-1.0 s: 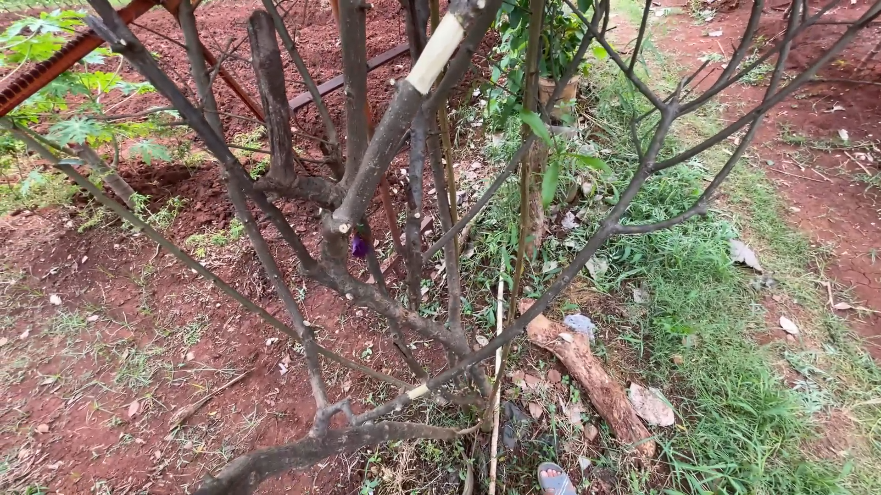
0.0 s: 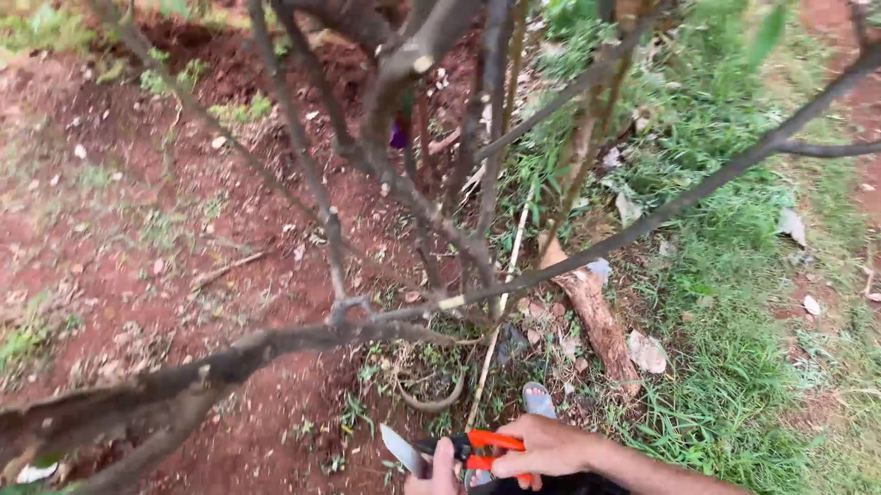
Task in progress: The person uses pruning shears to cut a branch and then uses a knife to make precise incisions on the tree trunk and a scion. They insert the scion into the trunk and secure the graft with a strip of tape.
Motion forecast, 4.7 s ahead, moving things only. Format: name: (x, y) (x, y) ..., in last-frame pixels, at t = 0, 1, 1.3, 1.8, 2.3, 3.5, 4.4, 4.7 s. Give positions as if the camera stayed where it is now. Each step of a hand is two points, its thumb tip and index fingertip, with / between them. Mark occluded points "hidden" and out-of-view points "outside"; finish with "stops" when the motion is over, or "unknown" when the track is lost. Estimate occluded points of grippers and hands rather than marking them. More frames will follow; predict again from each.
orange-handled pruning shears: (475, 452) (418, 396) (421, 388) (462, 288) stops
knife with brown wooden handle: (413, 461) (407, 447) (414, 438) (425, 407) (603, 320) (631, 237) (615, 161) (617, 156)
left hand: (444, 440)/(449, 455) (392, 419)/(410, 416) (401, 412)/(415, 412) (432, 400)/(449, 387) (564, 309)/(554, 293) (569, 107)/(561, 103) (560, 120)/(553, 109) (557, 121)/(551, 109)
right hand: (498, 470)/(496, 469) (470, 311)/(467, 317) (469, 310)/(457, 304) (487, 401)/(464, 372) (597, 350)/(592, 321) (636, 257)/(634, 217) (619, 183)/(613, 175) (622, 183)/(630, 206)

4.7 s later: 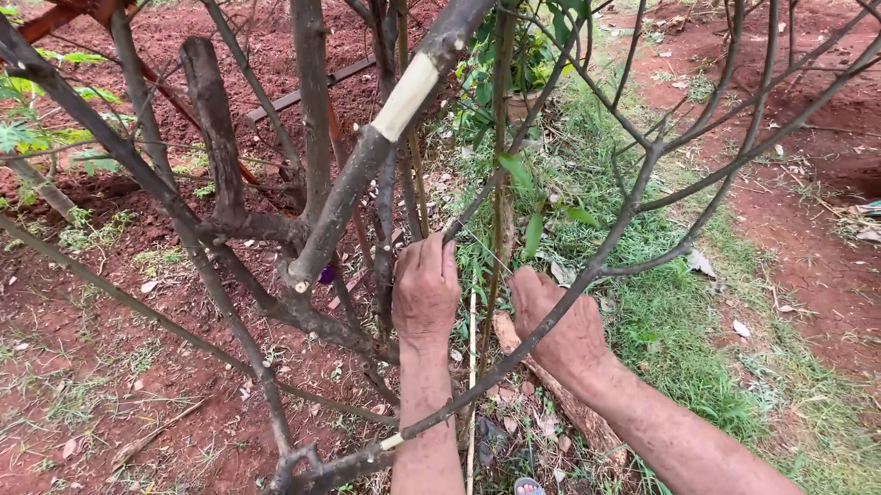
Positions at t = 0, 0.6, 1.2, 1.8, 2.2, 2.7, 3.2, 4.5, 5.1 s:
knife with brown wooden handle: (505, 268) (478, 245) (494, 262) (489, 272) (481, 266) (460, 245) (453, 248) (488, 235) (492, 237)
left hand: (451, 247)/(444, 238) (450, 248)/(443, 237) (452, 248)/(447, 233) (448, 245)/(447, 234) (444, 244)/(443, 234) (448, 259)/(452, 250) (442, 244)/(453, 260) (460, 248)/(451, 224) (445, 240)/(448, 229)
right hand: (515, 290)/(528, 306) (483, 256)/(488, 270) (500, 282)/(506, 289) (498, 290)/(507, 298) (500, 289)/(503, 301) (490, 268)/(487, 249) (468, 273)/(478, 267) (509, 267)/(504, 255) (516, 267)/(514, 265)

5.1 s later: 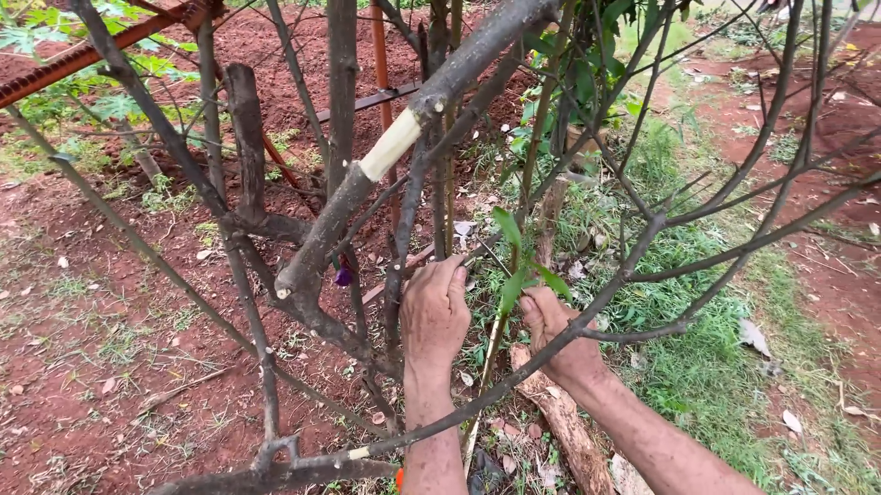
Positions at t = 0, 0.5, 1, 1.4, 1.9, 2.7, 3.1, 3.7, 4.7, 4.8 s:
knife with brown wooden handle: (508, 272) (514, 295) (515, 303) (490, 278) (492, 274) (481, 295) (477, 290) (483, 282) (508, 291) (500, 278)
left hand: (456, 268)/(463, 258) (451, 268)/(460, 258) (449, 270)/(460, 259) (449, 273)/(457, 260) (449, 272)/(459, 263) (446, 277)/(460, 278) (450, 266)/(458, 284) (457, 261)/(458, 270) (458, 269)/(456, 256) (471, 270)/(466, 255)
right hand: (526, 307)/(525, 305) (526, 319)/(529, 326) (520, 329)/(533, 342) (496, 305)/(503, 318) (492, 292)/(503, 308) (509, 336)/(507, 307) (508, 329)/(506, 294) (503, 312)/(508, 277) (506, 310)/(507, 305) (496, 298)/(495, 293)

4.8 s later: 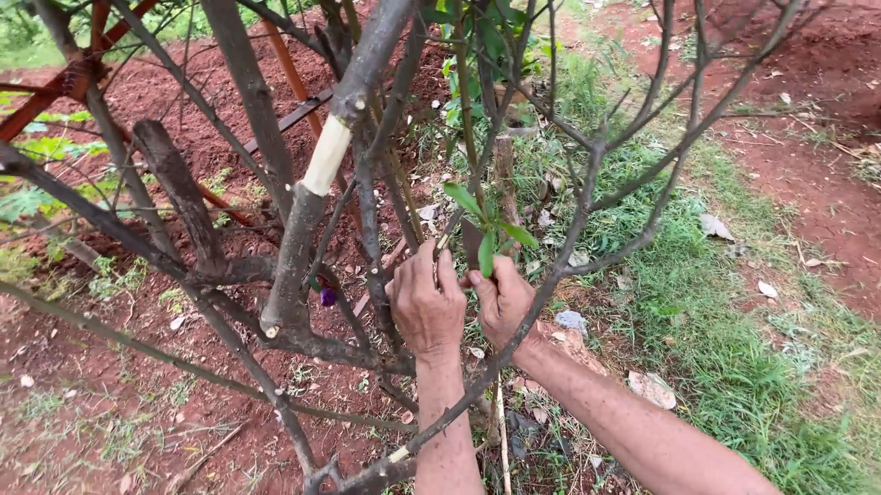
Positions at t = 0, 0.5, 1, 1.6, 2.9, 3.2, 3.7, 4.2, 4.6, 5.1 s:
knife with brown wooden handle: (474, 252) (456, 239) (456, 238) (454, 237) (446, 255) (446, 260) (446, 257) stops
right hand: (476, 271)/(473, 267) (453, 248)/(454, 239) (454, 248)/(454, 239) (453, 245)/(451, 238) (444, 256)/(437, 249) (444, 253)/(436, 248) (452, 258)/(443, 246) (438, 269)/(435, 240) (437, 268)/(444, 246) (442, 259)/(442, 239)

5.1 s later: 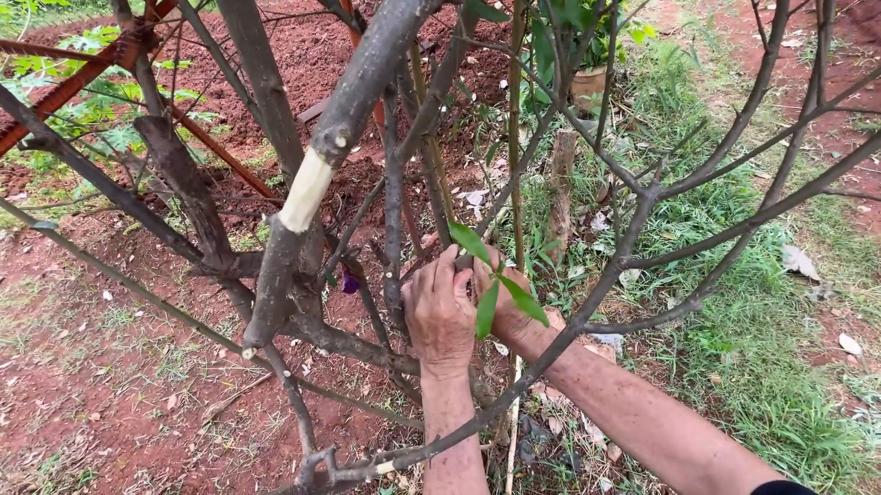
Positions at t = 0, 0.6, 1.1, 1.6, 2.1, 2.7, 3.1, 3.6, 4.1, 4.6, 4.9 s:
knife with brown wooden handle: (465, 261) (465, 257) (468, 254) (462, 266) (462, 268) (464, 263) (465, 259) (462, 276) (496, 275) (506, 267) (476, 259)
left hand: (468, 269)/(456, 248) (473, 268)/(457, 251) (474, 266)/(454, 251) (460, 275)/(453, 253) (455, 274)/(452, 256) (458, 273)/(453, 258) (459, 262)/(450, 253) (446, 283)/(451, 253) (483, 255)/(460, 245) (449, 259)/(447, 252) (460, 268)/(453, 247)
right hand: (468, 265)/(471, 243) (469, 262)/(476, 239) (480, 269)/(483, 243) (482, 279)/(475, 266) (480, 277)/(478, 250) (473, 282)/(473, 256) (491, 275)/(488, 245) (483, 282)/(475, 267) (504, 284)/(500, 280) (498, 270)/(501, 277) (480, 260)/(480, 254)

